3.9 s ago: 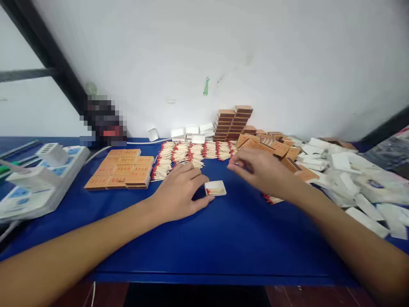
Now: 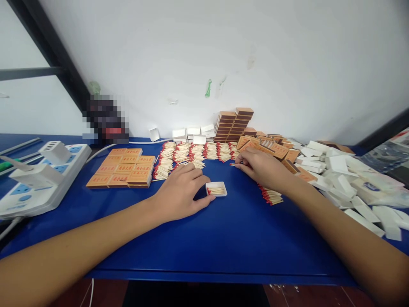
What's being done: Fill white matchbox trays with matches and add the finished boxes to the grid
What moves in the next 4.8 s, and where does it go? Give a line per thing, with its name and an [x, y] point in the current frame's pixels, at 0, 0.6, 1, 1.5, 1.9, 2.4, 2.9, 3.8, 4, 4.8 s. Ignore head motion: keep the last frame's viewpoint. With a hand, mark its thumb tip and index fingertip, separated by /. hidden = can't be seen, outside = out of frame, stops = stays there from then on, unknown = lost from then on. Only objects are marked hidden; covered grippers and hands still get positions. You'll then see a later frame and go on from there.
small bunch of red-tipped matches: [235, 165] [232, 165] [215, 185] hidden hidden hidden hidden hidden hidden hidden
small bunch of red-tipped matches: hidden hidden hidden hidden [236, 162] [237, 162] [216, 184] hidden hidden hidden
right hand: [237, 164]/[242, 167] [237, 164]/[240, 168] [220, 183]/[221, 187] [224, 177]/[224, 181] [242, 161]/[245, 167] [242, 160]/[246, 166] [225, 178]/[227, 183] [239, 162]/[238, 162] [239, 162]/[240, 163] [240, 167]/[241, 170]

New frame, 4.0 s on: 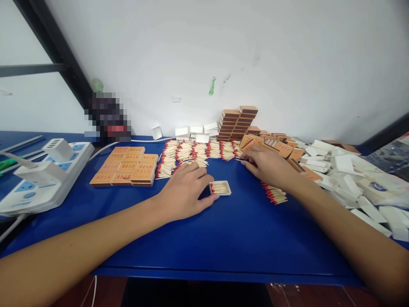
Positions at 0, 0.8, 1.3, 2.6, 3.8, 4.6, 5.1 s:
small bunch of red-tipped matches: [240, 159] [238, 167] [237, 167] hidden hidden hidden hidden
small bunch of red-tipped matches: hidden hidden hidden hidden [239, 164] [237, 174] [219, 187]
right hand: [243, 162]/[243, 163] [243, 166]/[245, 170] [244, 164]/[245, 169] [246, 159]/[245, 163] [242, 160]/[248, 166] [240, 171]/[245, 175] [222, 185]/[227, 190]

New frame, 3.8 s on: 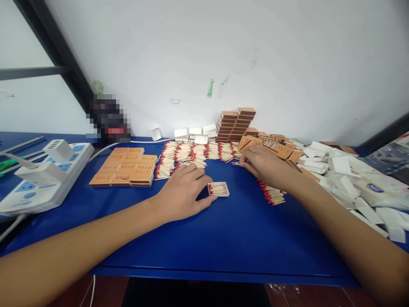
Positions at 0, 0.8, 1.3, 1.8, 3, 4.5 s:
small bunch of red-tipped matches: [237, 165] [235, 174] [216, 187] hidden hidden hidden
right hand: [240, 161]/[245, 167] [238, 171]/[243, 176] [220, 186]/[224, 190] [234, 170]/[232, 171] [231, 171]/[234, 176] [224, 176]/[224, 181]

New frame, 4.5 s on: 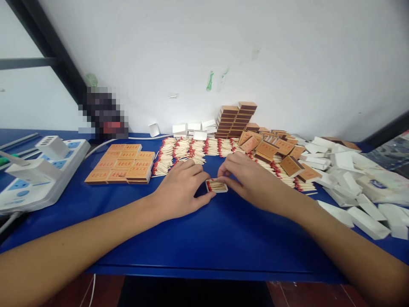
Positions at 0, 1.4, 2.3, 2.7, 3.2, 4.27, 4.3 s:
right hand: [223, 173]/[223, 179] [229, 159]/[231, 162] [229, 159]/[231, 163] [225, 165]/[229, 170] [225, 169]/[226, 169] [231, 160]/[232, 164] [231, 160]/[232, 164]

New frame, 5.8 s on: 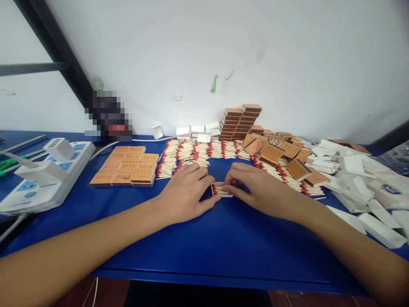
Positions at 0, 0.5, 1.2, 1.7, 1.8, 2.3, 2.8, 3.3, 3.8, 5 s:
small bunch of red-tipped matches: hidden hidden [242, 161] [229, 172] [221, 184] hidden hidden hidden hidden hidden
right hand: [225, 185]/[230, 191] [248, 158]/[248, 162] [245, 160]/[248, 163] [234, 170]/[236, 174] [229, 179]/[230, 184] [234, 167]/[230, 164] [234, 163]/[233, 164] [234, 160]/[232, 161] [234, 162]/[236, 166] [236, 160]/[230, 159]

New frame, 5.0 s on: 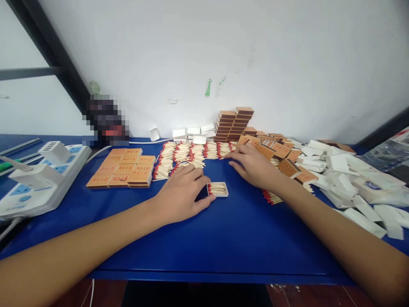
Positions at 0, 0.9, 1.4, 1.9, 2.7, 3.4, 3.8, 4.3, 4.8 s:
small bunch of red-tipped matches: [224, 157] [224, 160] [223, 169] [213, 188] hidden hidden hidden hidden hidden
small bunch of red-tipped matches: hidden hidden hidden hidden [226, 161] [223, 162] [223, 164] [224, 167] [215, 187]
right hand: [230, 162]/[224, 160] [228, 163]/[223, 162] [225, 166]/[227, 170] [214, 187]/[219, 191] [232, 161]/[234, 166] [225, 161]/[226, 163] [226, 161]/[229, 165] [228, 164]/[230, 168] [220, 184]/[223, 191]

